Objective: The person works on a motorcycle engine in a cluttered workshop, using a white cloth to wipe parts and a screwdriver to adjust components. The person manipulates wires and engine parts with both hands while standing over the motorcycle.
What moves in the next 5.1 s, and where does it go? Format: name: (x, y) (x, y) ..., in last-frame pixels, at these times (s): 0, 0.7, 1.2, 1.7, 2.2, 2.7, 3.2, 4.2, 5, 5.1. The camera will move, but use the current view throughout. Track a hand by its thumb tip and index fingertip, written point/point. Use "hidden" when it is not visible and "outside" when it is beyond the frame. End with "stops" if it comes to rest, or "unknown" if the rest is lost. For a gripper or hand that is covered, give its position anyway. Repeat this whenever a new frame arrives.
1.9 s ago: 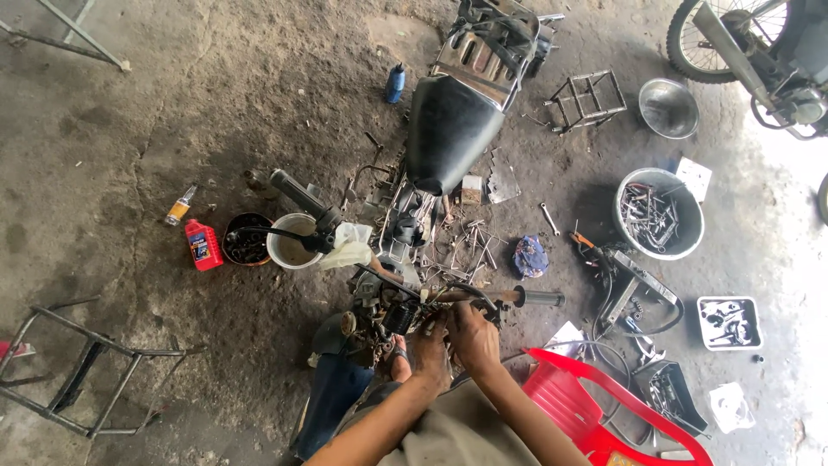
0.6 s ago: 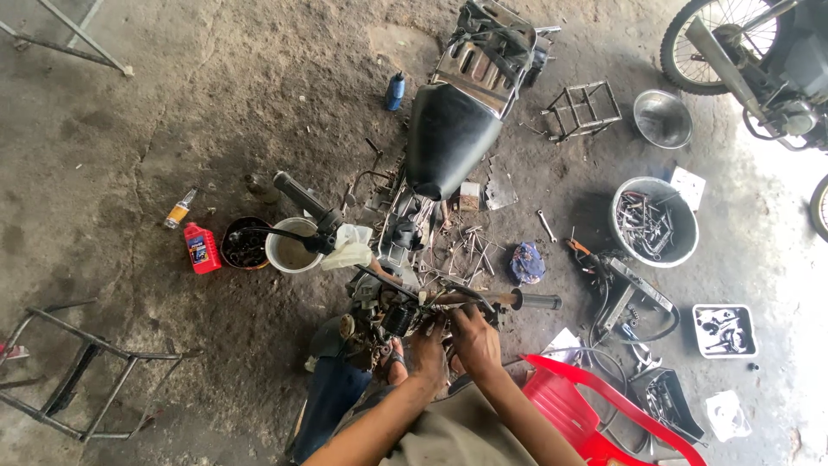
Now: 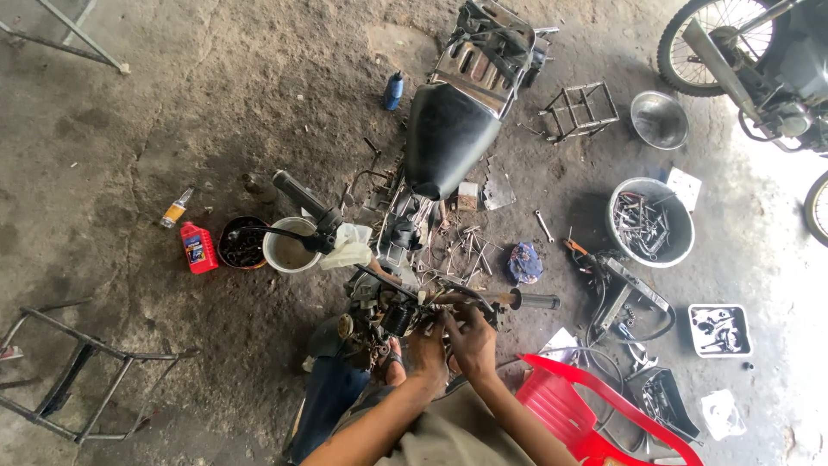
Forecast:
left hand: (443, 318)/(443, 316) (447, 320)/(449, 320) (445, 319)/(445, 317) (443, 319)/(446, 319) (442, 322)/(443, 318) (435, 322)/(440, 322) (441, 321)/(443, 319) (436, 330)/(439, 332) (439, 318)/(444, 312) (441, 318)/(446, 312)
right hand: (447, 315)/(455, 304) (450, 319)/(455, 311) (455, 321)/(460, 314) (453, 320)/(460, 313) (447, 322)/(449, 316) (442, 337)/(443, 322) (453, 321)/(457, 313) (447, 316)/(450, 309) (450, 320)/(455, 313) (450, 324)/(456, 315)

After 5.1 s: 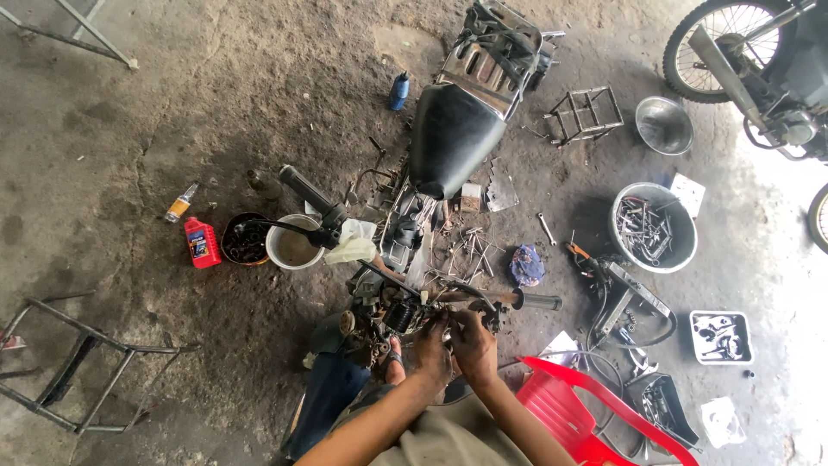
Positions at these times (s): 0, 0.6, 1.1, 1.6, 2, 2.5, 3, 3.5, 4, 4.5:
right hand: (452, 323)/(458, 314) (452, 311)/(462, 303) (452, 316)/(457, 303) (454, 317)/(458, 313) (456, 318)/(459, 313) (454, 333)/(451, 320) (457, 346)/(449, 327) (449, 316)/(448, 307) stops

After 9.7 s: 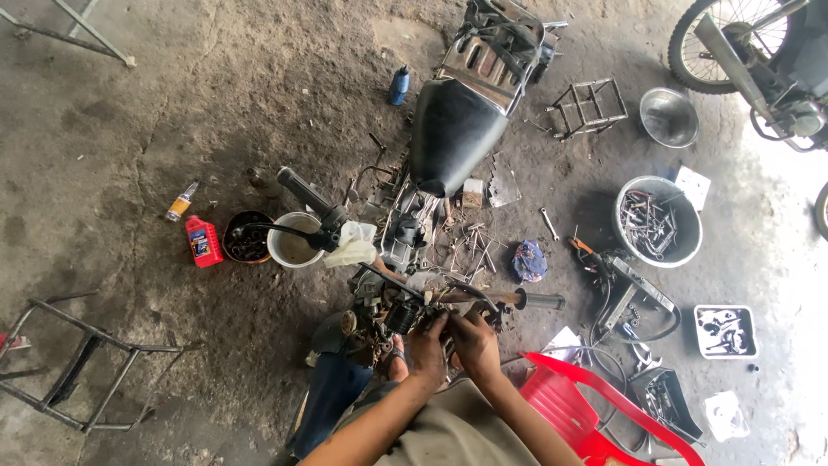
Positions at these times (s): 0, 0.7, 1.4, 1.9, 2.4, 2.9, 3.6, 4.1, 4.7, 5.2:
right hand: (452, 327)/(451, 317) (447, 315)/(447, 303) (448, 318)/(450, 308) (451, 314)/(451, 303) (450, 307)/(454, 299) (453, 310)/(453, 298) (454, 322)/(451, 307) (462, 317)/(463, 306) (453, 311)/(454, 304) (450, 311)/(452, 296)

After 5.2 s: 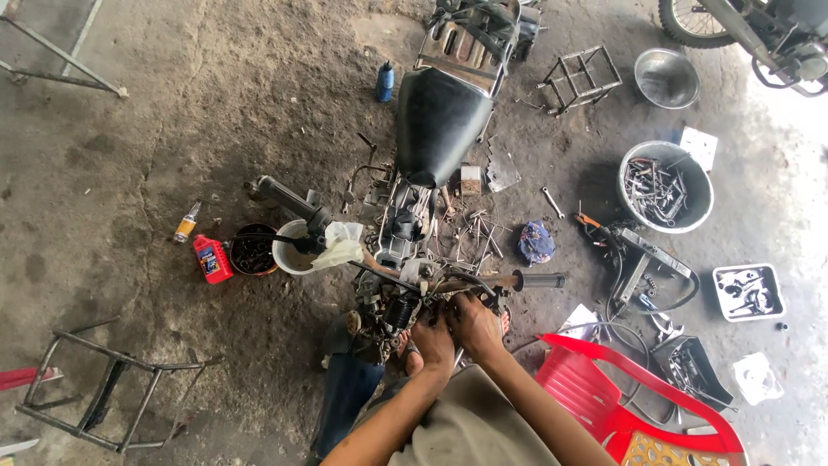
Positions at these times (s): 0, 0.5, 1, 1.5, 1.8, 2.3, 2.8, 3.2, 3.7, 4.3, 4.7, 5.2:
small orange-handled tool: hidden hidden hidden (437, 336) (432, 333) (432, 324) (440, 313) (442, 311) (433, 314) (435, 316) (437, 317) (442, 333)
motorcycle wire bundle: (445, 302) (443, 304) (441, 312) (437, 311) (436, 306) (434, 307) (441, 305) (442, 302) (447, 302) (464, 301) stops
left hand: (442, 306)/(444, 305) (441, 307)/(440, 306) (460, 338)/(460, 324) (462, 349)/(458, 334) (434, 343)/(431, 329) (441, 329)/(441, 320) (445, 318)/(445, 309) (439, 314)/(445, 308) (435, 323)/(435, 309) (434, 327)/(434, 314) (436, 322)/(435, 310) (440, 316)/(438, 319)

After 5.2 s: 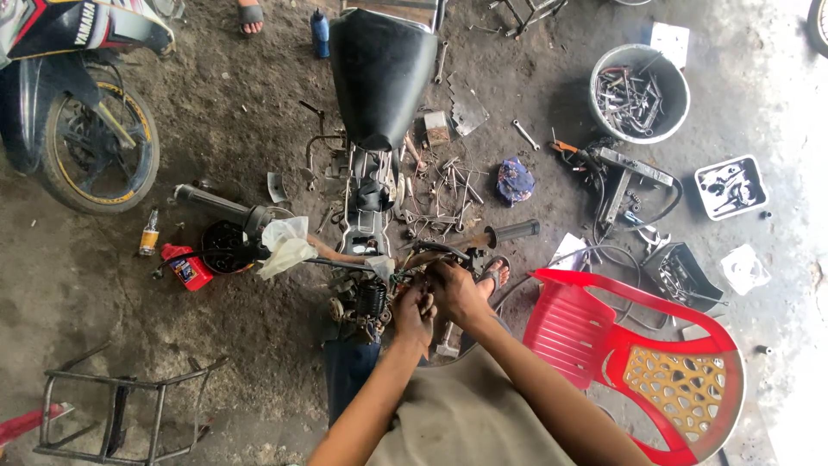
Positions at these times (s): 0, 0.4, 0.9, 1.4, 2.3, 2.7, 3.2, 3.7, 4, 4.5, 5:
motorcycle handlebar assembly: (370, 263) (370, 263) (370, 263) (370, 263) (370, 263) (370, 246) (340, 236) (342, 221) (338, 213) (336, 219) (340, 221)
small orange-handled tool: (424, 299) (403, 291) (401, 286) (400, 287) (430, 298) (455, 307) (499, 339) (409, 307) (389, 274) (378, 265) (378, 265)
motorcycle wire bundle: (424, 274) (423, 271) (424, 268) (422, 271) (441, 272) (441, 272) (441, 272) (441, 272) (441, 272) (425, 245) (426, 246)
left hand: (419, 283)/(418, 287) (419, 274)/(412, 270) (417, 271)/(412, 270) (419, 274)/(413, 267) (435, 299)/(428, 283) (404, 251)/(400, 220) (374, 256)/(383, 206) (376, 241)/(394, 194) (374, 234)/(387, 186) (376, 234)/(392, 195) (382, 235)/(397, 196)
right hand: (432, 281)/(427, 268) (427, 283)/(428, 265) (428, 281)/(431, 267) (429, 285)/(431, 266) (432, 307)/(431, 302) (454, 310)/(456, 310) (496, 339)/(495, 342) (407, 311)/(406, 304) (391, 282)/(387, 268) (379, 272)/(377, 259) (376, 264)/(372, 260)

